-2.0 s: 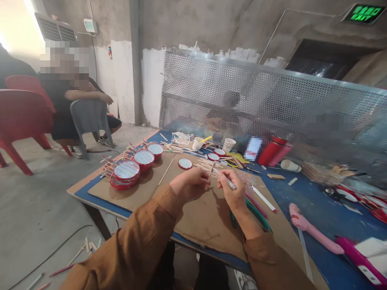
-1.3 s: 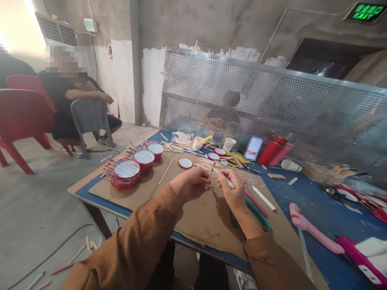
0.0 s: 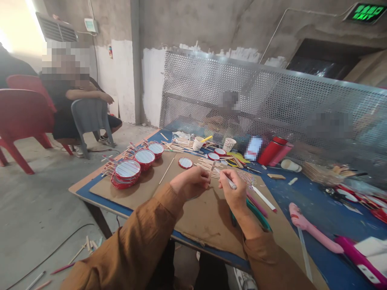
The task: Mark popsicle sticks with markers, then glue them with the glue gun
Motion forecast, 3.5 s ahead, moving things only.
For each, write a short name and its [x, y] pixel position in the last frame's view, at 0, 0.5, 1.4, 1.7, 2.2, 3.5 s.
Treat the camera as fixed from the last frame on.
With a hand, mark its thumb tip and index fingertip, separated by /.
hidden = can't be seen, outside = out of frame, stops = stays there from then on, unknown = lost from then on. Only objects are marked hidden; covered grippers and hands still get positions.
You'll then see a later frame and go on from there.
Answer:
white marker with grey end: [230, 182] [233, 184] [231, 183] [231, 181] [237, 177] [260, 192]
white marker with red end: [264, 198] [264, 198] [264, 198] [264, 198] [264, 198] [235, 169]
right hand: [221, 172]/[220, 175] [223, 172]/[221, 176] [223, 173]/[222, 177] [223, 172]/[222, 174] [231, 172]/[230, 171] [234, 168]/[229, 167]

